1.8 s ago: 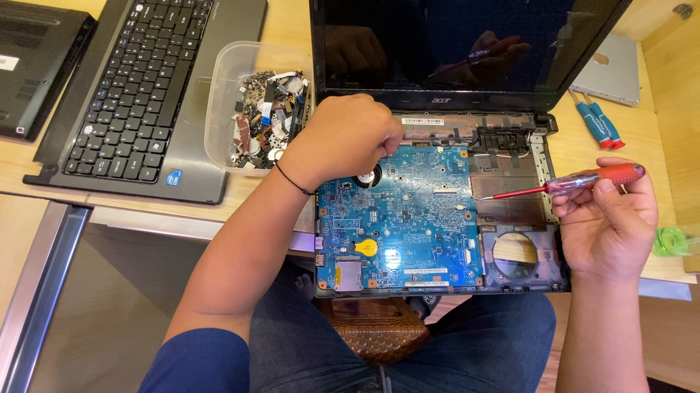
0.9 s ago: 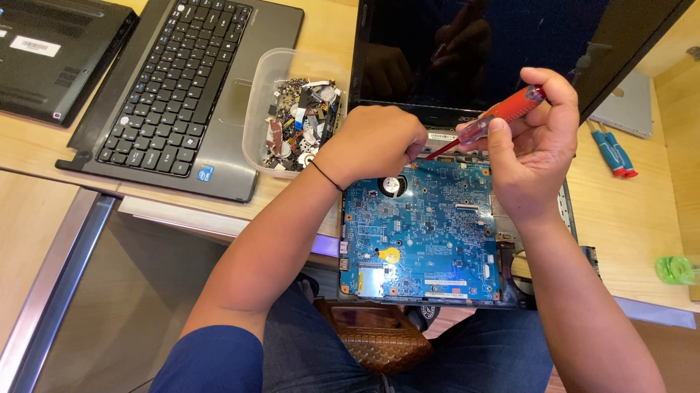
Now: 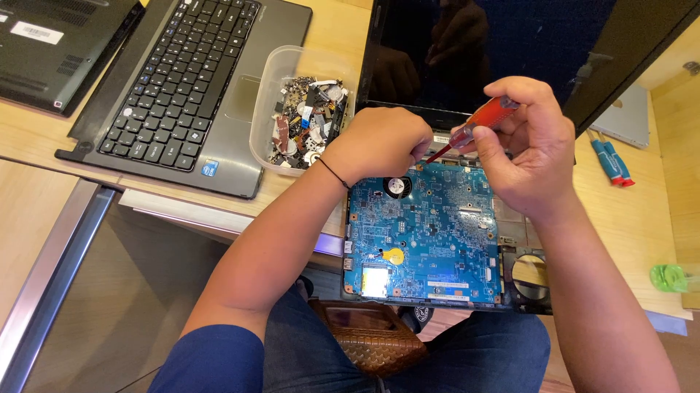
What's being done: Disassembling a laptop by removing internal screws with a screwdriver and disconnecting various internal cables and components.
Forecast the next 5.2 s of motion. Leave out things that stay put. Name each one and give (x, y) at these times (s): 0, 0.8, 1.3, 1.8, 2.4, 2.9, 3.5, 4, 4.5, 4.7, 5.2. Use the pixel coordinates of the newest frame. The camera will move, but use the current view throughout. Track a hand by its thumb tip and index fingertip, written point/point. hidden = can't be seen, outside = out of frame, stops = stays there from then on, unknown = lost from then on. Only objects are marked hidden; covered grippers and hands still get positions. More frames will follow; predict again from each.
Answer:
red-handled screwdriver: (470, 130) (470, 121) (495, 129) (494, 137) (512, 133) (513, 134) (507, 135) stops
left hand: (399, 155)/(409, 165) (470, 142)/(451, 125) (425, 128)/(435, 135) (410, 156)/(415, 167) (413, 164)/(411, 163) (408, 163)/(413, 167) (407, 162)/(417, 172) (417, 168)/(410, 172) (414, 165)/(409, 165) (416, 160)/(411, 157) (408, 161)/(416, 167)
right hand: (476, 129)/(489, 94) (443, 131)/(474, 113) (500, 117)/(541, 84) (501, 119)/(529, 97) (525, 109)/(553, 99) (527, 110)/(556, 99) (519, 113)/(547, 103) stops

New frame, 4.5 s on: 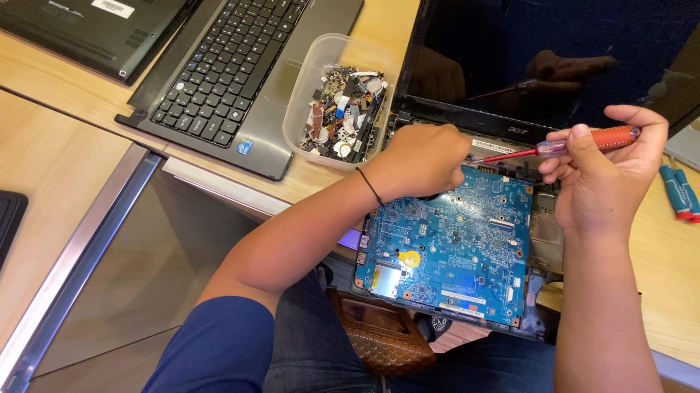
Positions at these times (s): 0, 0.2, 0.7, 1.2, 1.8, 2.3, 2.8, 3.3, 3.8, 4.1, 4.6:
red-handled screwdriver: (556, 147) (555, 148) (552, 148) (557, 147) (548, 152) (541, 170) (527, 178) stops
right hand: (575, 125)/(614, 114) (574, 124)/(613, 114) (572, 123)/(609, 117) (577, 124)/(614, 116) (563, 129)/(602, 118) (549, 132)/(584, 107) (518, 142)/(539, 113) (516, 143)/(535, 112) stops

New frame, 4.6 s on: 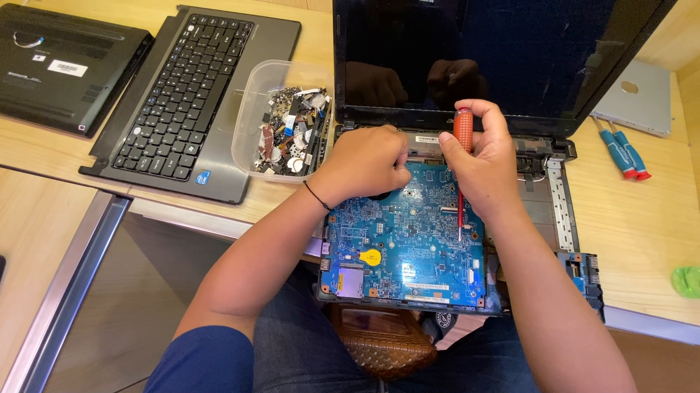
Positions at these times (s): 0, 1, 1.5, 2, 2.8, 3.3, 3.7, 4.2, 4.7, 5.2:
right hand: (445, 135)/(457, 104) (441, 140)/(448, 104) (439, 142)/(445, 105) (452, 126)/(466, 90) (448, 129)/(464, 91) (449, 131)/(464, 93) (450, 132)/(465, 93) (447, 134)/(462, 96) (443, 137)/(455, 96) (439, 140)/(445, 93)

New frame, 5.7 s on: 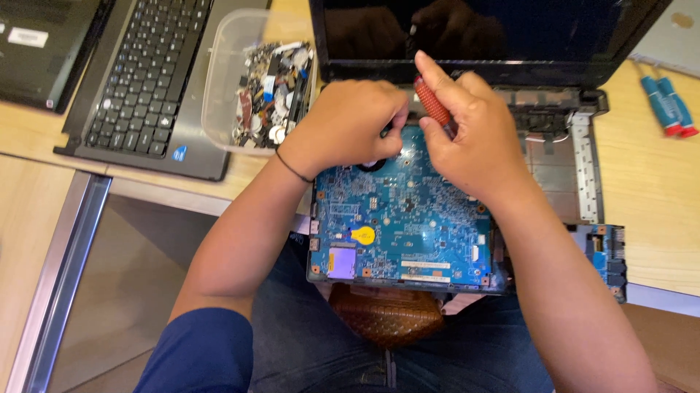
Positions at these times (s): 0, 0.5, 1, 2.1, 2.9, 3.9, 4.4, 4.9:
red-handled screwdriver: (439, 116) (465, 121) (430, 130) stops
left hand: (390, 134)/(393, 130) (368, 113)/(373, 109) (252, 80)/(257, 85) (234, 58)/(254, 57) (236, 62)/(260, 62) (241, 57)/(253, 51) (235, 65)/(257, 63) (249, 63)/(251, 56)
right hand: (424, 120)/(421, 53) (450, 87)/(456, 43) (410, 122)/(401, 79) stops

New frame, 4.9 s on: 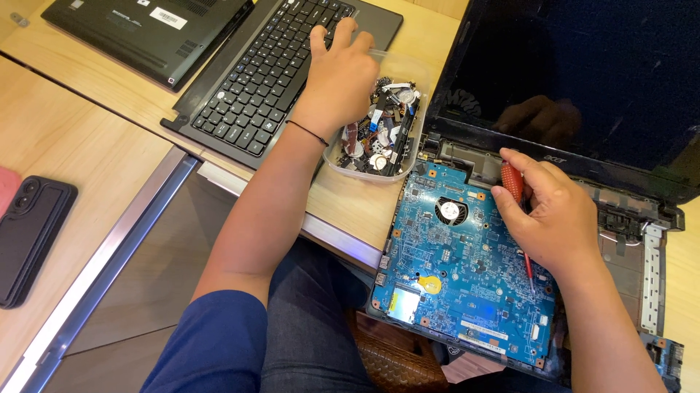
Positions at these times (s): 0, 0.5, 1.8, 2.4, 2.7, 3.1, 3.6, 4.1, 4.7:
red-handled screwdriver: (517, 207) (579, 186) (663, 197) (675, 194) (659, 194) (647, 193) (634, 194) (636, 188) (605, 191)
left hand: (356, 94)/(360, 88) (421, 119)/(422, 125) (527, 240)/(522, 242) (455, 155)/(480, 175) (364, 112)/(384, 103) (390, 140)/(393, 143) (376, 154)/(376, 160) (426, 236)/(428, 236) (403, 237)/(401, 238)
right hand: (500, 191)/(503, 151) (601, 151)/(628, 124) outside outside outside (694, 158)/outside (674, 158)/outside (676, 159)/outside (642, 161)/(674, 142)

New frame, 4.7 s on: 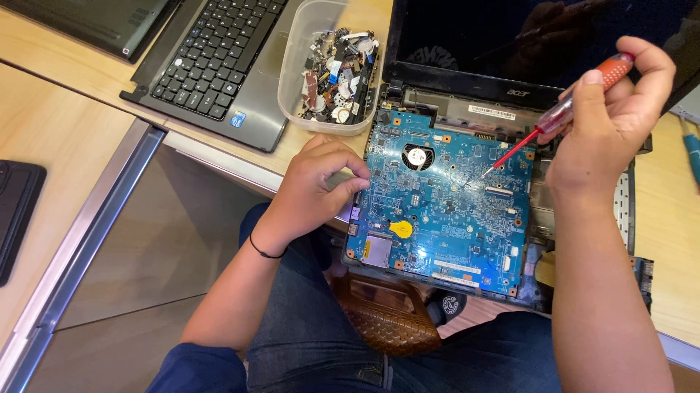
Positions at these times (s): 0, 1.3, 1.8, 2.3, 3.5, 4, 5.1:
red-handled screwdriver: (560, 114) (565, 121) (567, 120) (451, 142) (388, 154) (355, 155) (356, 160)
left hand: (367, 182)/(364, 182) (354, 197)/(370, 192) (333, 194)/(369, 184) (336, 187)/(362, 176) (322, 194)/(351, 187) (345, 189)/(338, 152) (355, 172)/(356, 152)
right hand: (593, 77)/(620, 51) (598, 81)/(627, 54) (598, 82)/(629, 54) (453, 129)/(497, 62) (389, 146)/(413, 92) (344, 157)/(369, 144) (360, 163)/(340, 158)

